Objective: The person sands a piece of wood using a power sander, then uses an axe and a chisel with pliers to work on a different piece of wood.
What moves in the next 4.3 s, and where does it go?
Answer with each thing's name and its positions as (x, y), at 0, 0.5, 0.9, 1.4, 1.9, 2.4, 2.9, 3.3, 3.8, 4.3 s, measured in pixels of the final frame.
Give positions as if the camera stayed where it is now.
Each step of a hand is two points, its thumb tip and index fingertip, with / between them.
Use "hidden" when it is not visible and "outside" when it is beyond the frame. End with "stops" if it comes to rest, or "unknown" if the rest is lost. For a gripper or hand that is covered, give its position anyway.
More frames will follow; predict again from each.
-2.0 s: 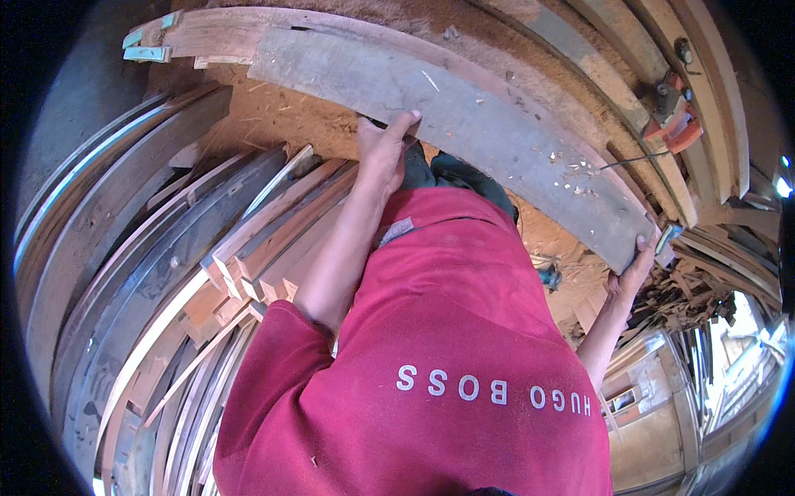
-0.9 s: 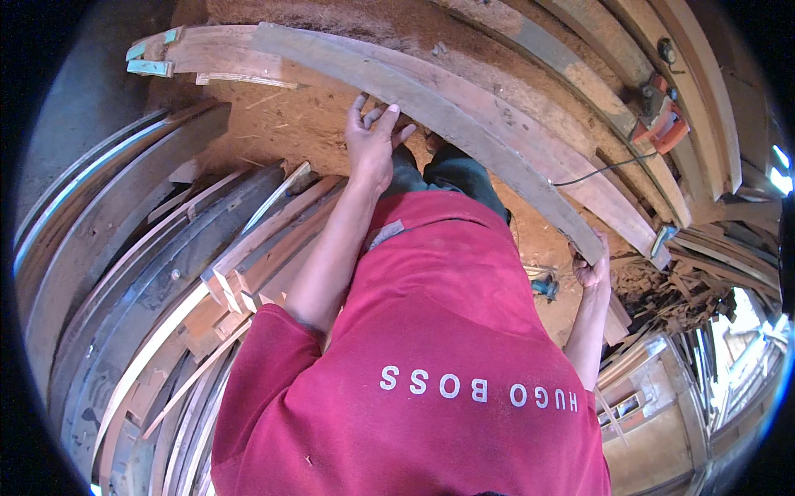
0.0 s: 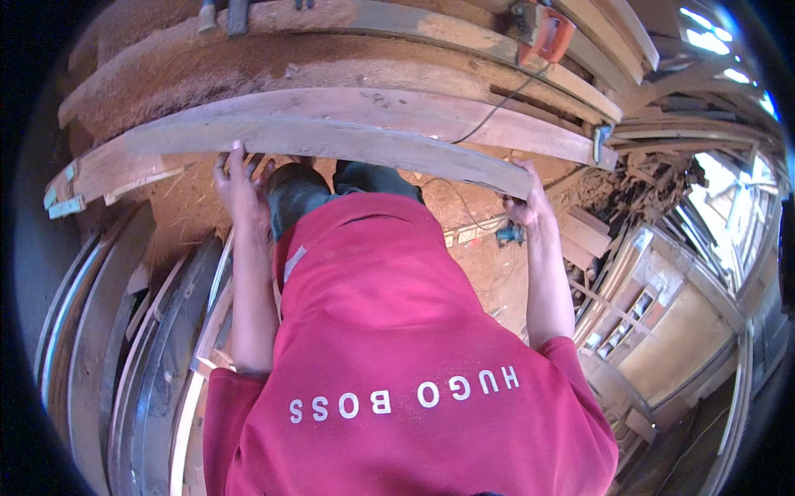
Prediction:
grey wooden plank: (329, 136) (328, 138) (307, 130) (304, 144) (305, 142) (311, 134) (308, 141) (299, 136) (280, 113) (189, 131)
left hand: (239, 142)/(232, 148) (228, 145)/(229, 147) (231, 156)/(229, 155) (226, 165)/(225, 166) (217, 165)/(238, 159) (172, 202)/(186, 192) (190, 183)/(212, 144) (172, 162)/(184, 125) (205, 180)/(218, 174) (215, 210)/(223, 205)
right hand: (518, 159)/(504, 168) (521, 150)/(508, 160) (526, 154)/(512, 155) (530, 154)/(518, 143) (522, 149)/(516, 137) (526, 145)/(519, 134) (511, 168)/(520, 140) (519, 195)/(552, 153) (449, 146)/(466, 123) (338, 134)/(340, 102)

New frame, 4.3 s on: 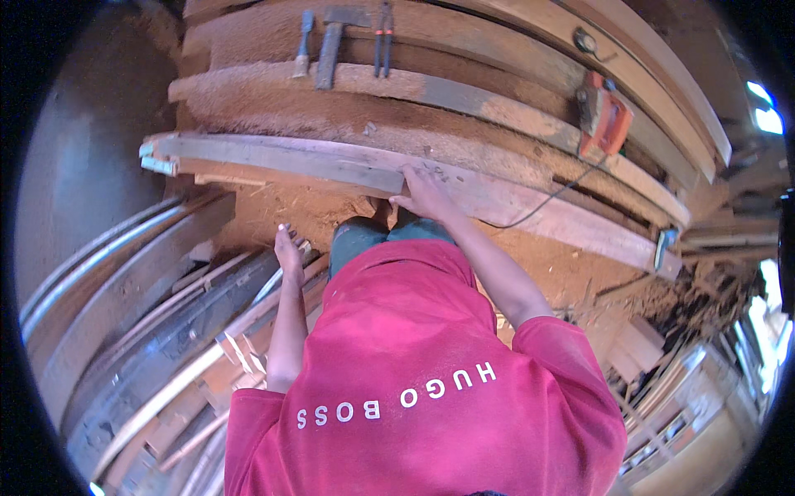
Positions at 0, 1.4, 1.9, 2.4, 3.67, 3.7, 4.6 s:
grey wooden plank: (273, 156) (266, 158) (296, 165) (299, 167) (292, 166) (292, 166) (264, 157)
short-handled axe: (333, 40) (403, 173) (419, 217) (386, 200) (383, 194) (384, 194) (364, 195)
left hand: (281, 224)/(290, 223) (234, 122)/(229, 115) (229, 119)/(225, 115) stops
right hand: (395, 196)/(404, 168) (414, 174)/(411, 184) (430, 215)/(427, 225) (394, 200)/(392, 211) (390, 195)/(385, 210) (390, 194)/(385, 210) (377, 190)/(374, 205)

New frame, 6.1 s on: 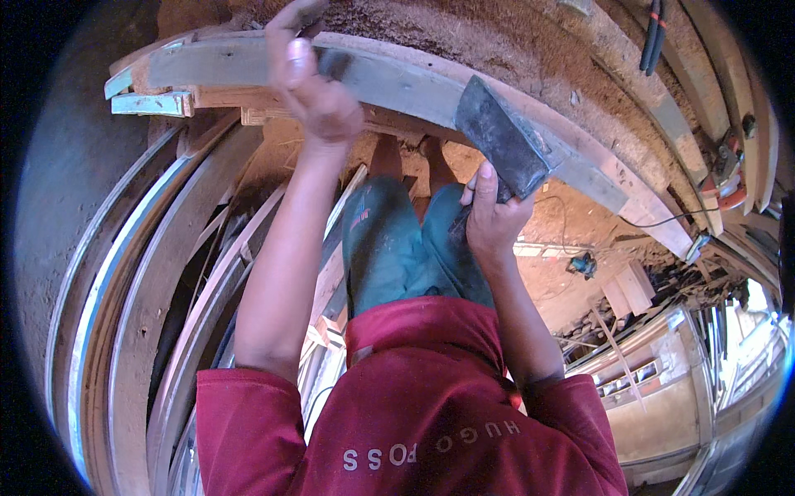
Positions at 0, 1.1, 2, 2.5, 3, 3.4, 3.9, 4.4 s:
grey wooden plank: (391, 87) (298, 66) (426, 92) (447, 97) (424, 87) stops
short-handled axe: (499, 161) (467, 127) (560, 258) (540, 293) (598, 254) (639, 186) (652, 150) (655, 161)
left hand: (294, 42)/(313, 1) (155, 85)/(151, 64) (427, 119)/(463, 86) (429, 127)/(460, 88) (390, 119)/(408, 57) (501, 216)/(497, 185) (452, 209)/(430, 189) (544, 27)/(575, 14)
right hand: (491, 162)/(489, 166) (461, 125)/(461, 133) (550, 278)/(565, 268) (528, 295)/(524, 297) (586, 259)/(589, 256) (628, 194)/(637, 191) (640, 159)/(650, 157) (580, 232)/(585, 232)

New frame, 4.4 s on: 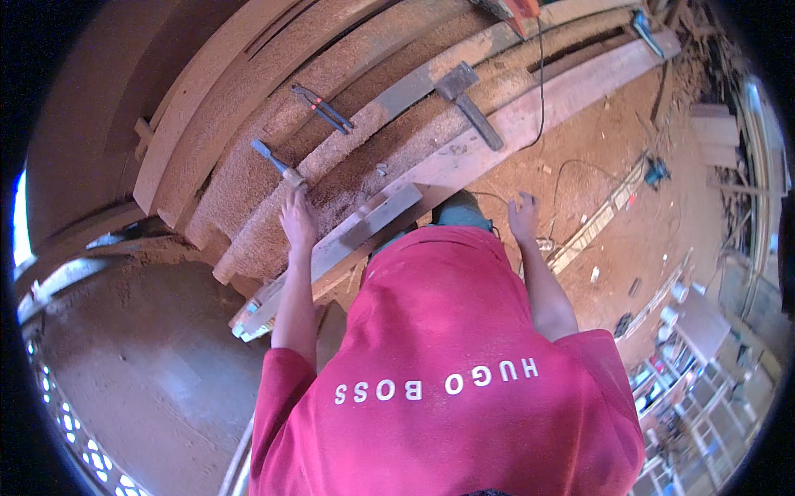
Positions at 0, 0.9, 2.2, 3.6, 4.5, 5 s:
short-handled axe: (467, 99) (467, 99) (386, 147) (271, 177) (311, 191) (489, 132)
wooden-handled chisel: (280, 165) (249, 234) (346, 241) (344, 236) (344, 231) (344, 244)
left hand: (306, 205)/(302, 185) (224, 222)/(230, 224) (328, 229)/(339, 235) (331, 223)/(335, 227) (335, 218)/(333, 220) (313, 240)/(323, 245)
right hand: (511, 199)/(520, 192) (501, 173)/(507, 161) (402, 179)/(385, 154) (201, 291)/(162, 286) (345, 201)/(315, 185) (506, 155)/(496, 136)

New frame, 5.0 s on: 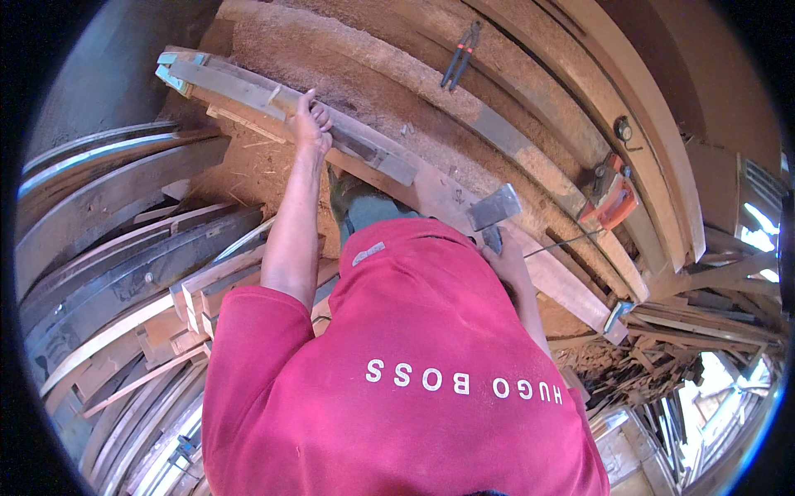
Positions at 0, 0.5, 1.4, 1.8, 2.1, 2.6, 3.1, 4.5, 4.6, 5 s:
short-handled axe: (493, 221) (512, 232) (582, 272) (523, 234) (545, 253) (512, 223) (521, 217) (505, 235) (503, 235) (512, 216)
wooden-handled chisel: (323, 124) (436, 191) (425, 177) (427, 173) (432, 172) (429, 172) (435, 178) (343, 183) (347, 181) (345, 155)
left hand: (316, 89)/(314, 102) (463, 214)/(459, 194) (452, 193)/(450, 174) (456, 185)/(449, 171) (462, 187)/(457, 171) (458, 184)/(452, 168) (469, 191)/(466, 174) (373, 174)/(357, 160) (380, 169)/(367, 158) (362, 149)/(357, 143)
right hand: (483, 245)/(494, 229) (495, 242)/(504, 235) (566, 263)/(569, 265) (507, 242)/(516, 242) (514, 236)/(524, 237) (501, 235)/(509, 235) (504, 227)/(512, 230) (488, 241)/(493, 241) (487, 241)/(492, 241) (492, 218)/(493, 221)

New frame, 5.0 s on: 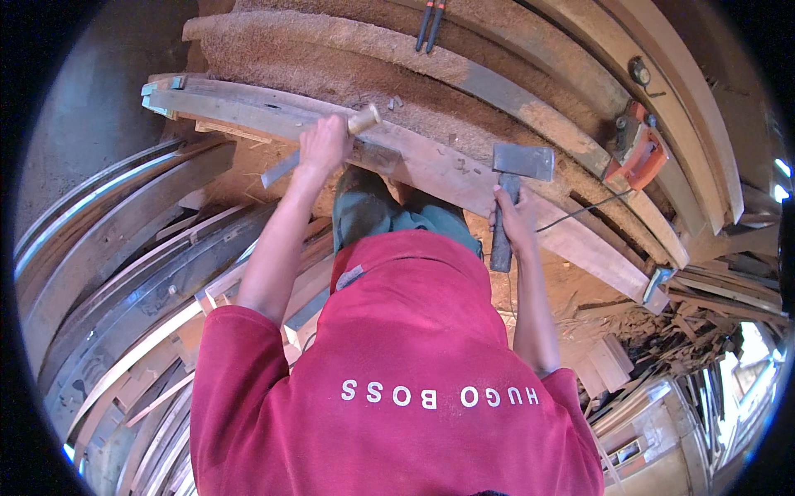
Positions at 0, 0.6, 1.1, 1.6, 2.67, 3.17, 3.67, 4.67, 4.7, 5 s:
short-handled axe: (512, 186) (376, 177) (468, 130) (550, 79) (513, 102) stops
wooden-handled chisel: (323, 145) (355, 48) (359, 41) (495, 52) (481, 57) (481, 57) hidden hidden hidden hidden
black and orange pliers: (431, 22) (431, 22) (431, 22) (431, 22) (315, 102) (351, 141) (362, 139) (356, 136) (356, 135) (364, 140)
left hand: (344, 135)/(339, 129) (357, 47)/(372, 33) (361, 41)/(372, 31) (474, 77)/(488, 81) (337, 102)/(318, 86) (360, 180)/(342, 154) (365, 181)/(349, 152) (361, 174)/(345, 142) (362, 172)/(346, 141) (364, 185)/(356, 146)
right hand: (497, 189)/(499, 191) (379, 203)/(388, 175) (448, 141)/(464, 140) (535, 68)/(550, 78) (312, 170)/(356, 110) (300, 185)/(320, 141) (310, 171)/(334, 125) (311, 167)/(315, 138) (312, 162)/(314, 140) (324, 185)/(337, 145)

